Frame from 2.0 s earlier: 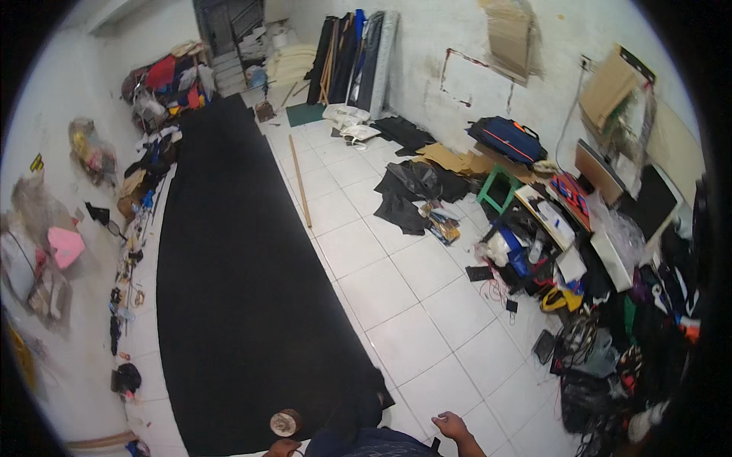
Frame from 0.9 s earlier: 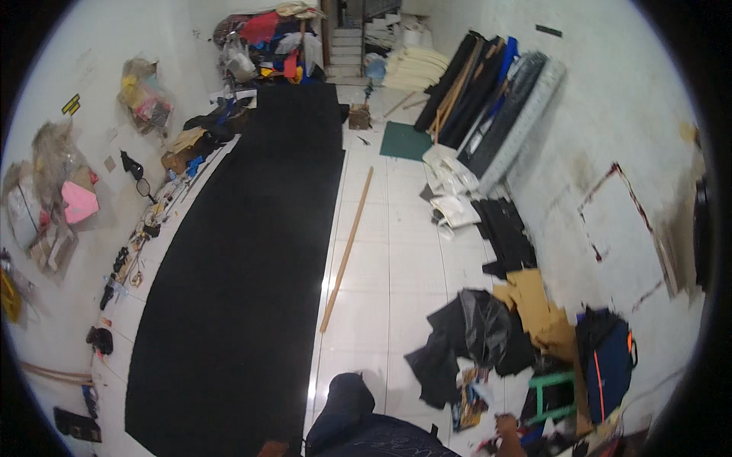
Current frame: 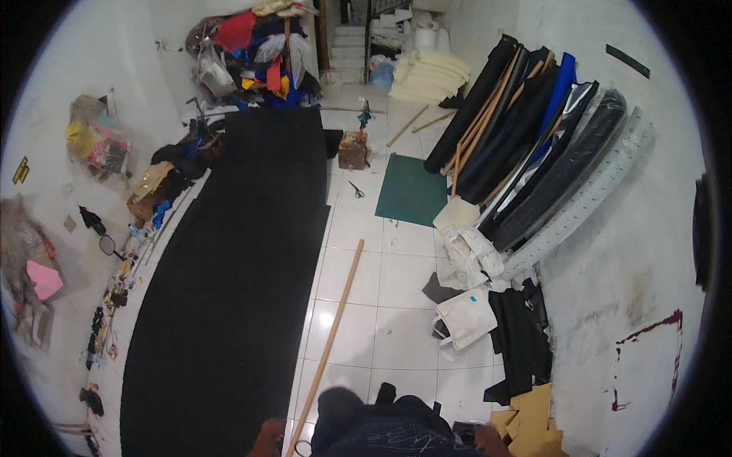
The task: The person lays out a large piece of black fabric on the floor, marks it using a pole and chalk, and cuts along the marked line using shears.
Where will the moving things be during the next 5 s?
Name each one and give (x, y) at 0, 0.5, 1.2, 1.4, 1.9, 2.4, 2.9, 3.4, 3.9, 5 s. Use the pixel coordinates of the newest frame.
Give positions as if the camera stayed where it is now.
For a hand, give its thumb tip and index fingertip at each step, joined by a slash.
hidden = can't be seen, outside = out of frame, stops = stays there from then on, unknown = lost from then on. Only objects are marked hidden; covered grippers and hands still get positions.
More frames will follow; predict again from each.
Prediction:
large black fabric sheet: (229, 272) (229, 272) (229, 272) (229, 272) (229, 272) (229, 272) (229, 272) (268, 251) (252, 281) (256, 277)
left hand: (286, 422)/(283, 426) (302, 311)/(300, 317) (360, 254)/(360, 262) (340, 235)/(339, 241) (364, 178)/(360, 182) (393, 160)/(398, 165) (362, 281)/(364, 287) (305, 278)/(308, 281) (304, 290)/(308, 298) (307, 293)/(310, 292)
right hand: (470, 419)/(474, 422) (432, 255)/(437, 255) (421, 187)/(425, 195) (396, 167)/(396, 171) (369, 147)/(366, 150) (379, 130)/(386, 133) (331, 151)/(333, 154) (313, 180)/(315, 179) (324, 164)/(325, 164) (333, 182)/(334, 182)

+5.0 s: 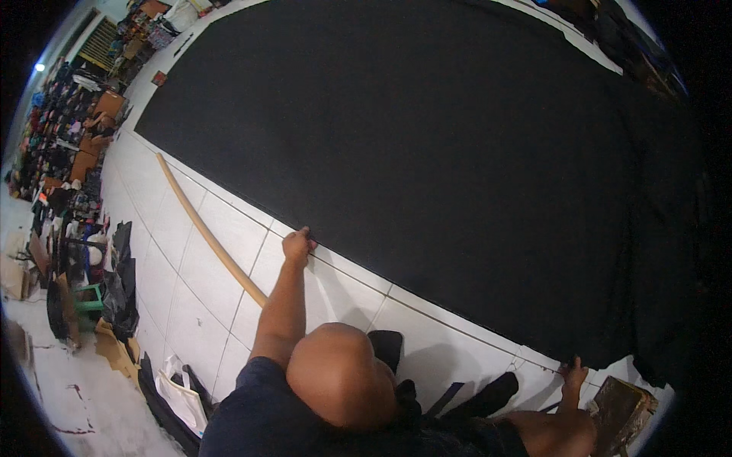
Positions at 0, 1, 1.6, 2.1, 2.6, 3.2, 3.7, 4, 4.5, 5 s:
large black fabric sheet: (435, 149) (504, 187) (455, 141) (421, 127) (421, 127) (421, 127) (421, 127) (421, 127) (421, 127) (348, 83)
long light-brown pole: (220, 251) (220, 251) (220, 251) (220, 251) (209, 254) (214, 259) (214, 285) (209, 302) (197, 286) (160, 244)
left hand: (310, 226)/(312, 232) (288, 221)/(289, 232) (332, 238)/(309, 223) (308, 254)/(287, 247) (279, 275)/(258, 275) (325, 255)/(307, 239) (257, 337)/(250, 344) (254, 346)/(246, 350) (216, 287)/(204, 290) unknown
right hand: (578, 356)/(579, 356) (568, 345)/(567, 352) (558, 335)/(577, 322) (565, 336)/(581, 325) (565, 327)/(581, 315) (569, 322)/(580, 314) (578, 257)/(578, 246) (554, 208)/(555, 193) (271, 161)/(274, 155) (227, 175)/(230, 171)

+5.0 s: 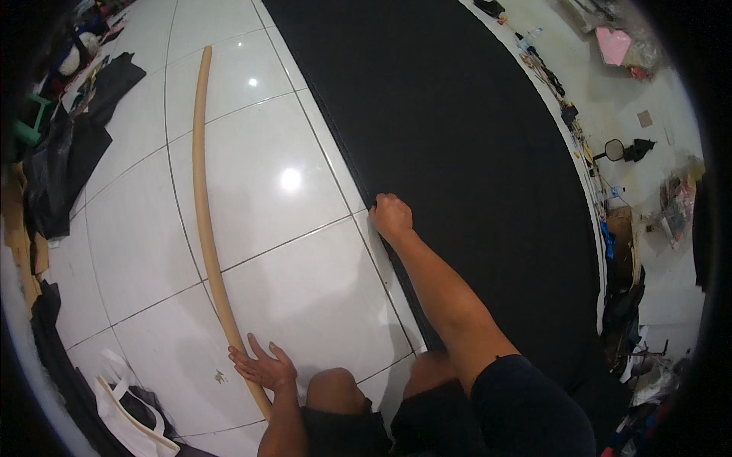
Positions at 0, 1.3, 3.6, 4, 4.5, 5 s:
large black fabric sheet: (486, 194) (458, 180) (444, 139) (434, 128) stops
right hand: (376, 208)/(380, 205) (329, 105)/(333, 103) (302, 75)/(314, 63) (289, 86)/(309, 69) (291, 88)/(310, 73) unknown

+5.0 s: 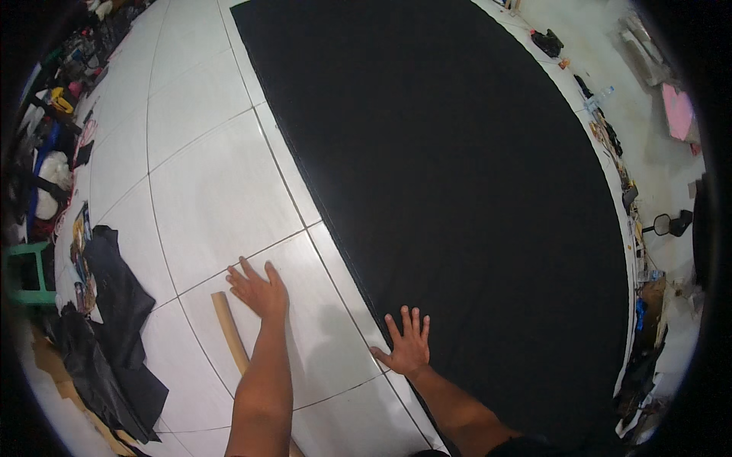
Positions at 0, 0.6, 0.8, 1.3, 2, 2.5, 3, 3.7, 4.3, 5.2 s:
large black fabric sheet: (503, 268) (503, 268) (429, 198) (434, 201) (424, 186) (424, 186) (434, 150) (488, 145) stops
left hand: (268, 272)/(242, 265) (273, 271)/(244, 263) (276, 268)/(248, 260) (274, 265)/(246, 259) (275, 270)/(247, 264) (274, 273)/(245, 266) (281, 278)/(251, 271) (282, 279)/(251, 270) (277, 275)/(247, 267) outside

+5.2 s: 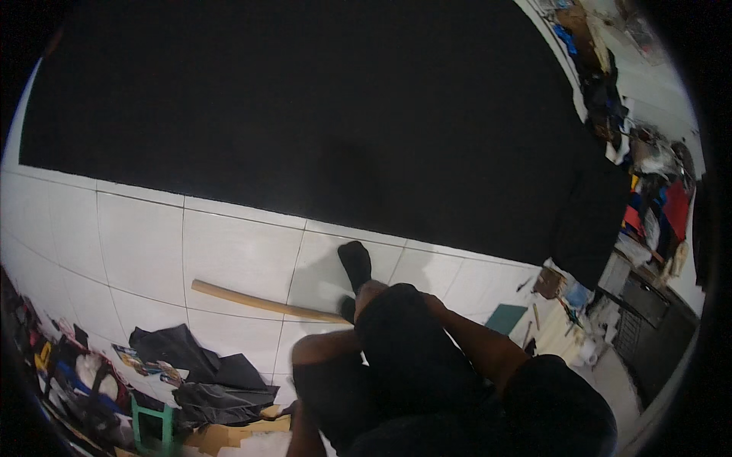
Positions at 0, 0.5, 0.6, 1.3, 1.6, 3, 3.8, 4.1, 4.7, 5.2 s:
left hand: (297, 381)/(296, 375) (128, 340)/(132, 341) (89, 301)/(91, 301) (52, 162)/(45, 157) (68, 147)/(56, 136) (49, 142)/(41, 135) (31, 256)/(34, 250) unknown
right hand: (410, 308)/(408, 302) (261, 289)/(273, 283) (128, 303)/(141, 287) (35, 289)/(47, 287) (21, 273)/(33, 278) (91, 179)/(104, 162) (75, 261)/(88, 269) (88, 357)/(98, 363) (187, 417)/(195, 412) (244, 439)/(241, 435)

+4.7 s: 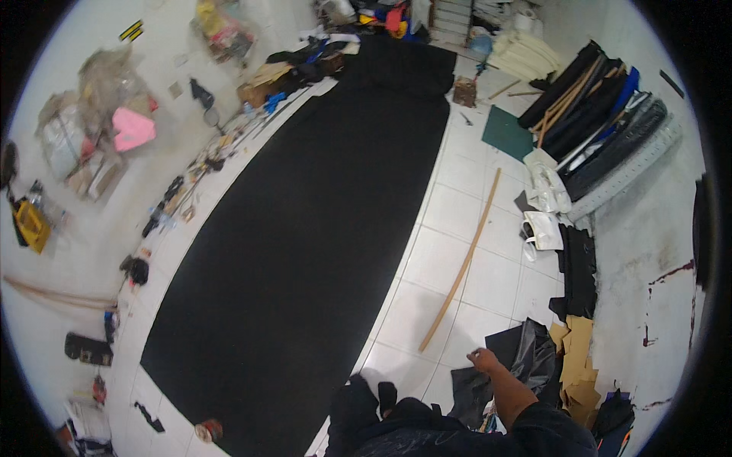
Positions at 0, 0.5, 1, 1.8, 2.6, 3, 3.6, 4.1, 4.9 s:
large black fabric sheet: (320, 223) (320, 223) (320, 223) (320, 223) (320, 223) (320, 223) (320, 223) (320, 223) (349, 108)
left hand: (314, 456)/(318, 454) (313, 323)/(312, 327) (367, 235)/(363, 243) (349, 105)/(345, 112) (372, 119)/(370, 123) (339, 77)/(339, 84) (351, 64)/(353, 66) (331, 58)/(335, 61) (350, 59)/(357, 62)
right hand: (471, 356)/(477, 356) (510, 331)/(513, 335) (501, 267)/(503, 274) (469, 151)/(472, 156) (383, 55)/(383, 57) (355, 59)/(355, 60) (318, 66)/(317, 67) (324, 76)/(324, 77) (325, 94)/(323, 96)

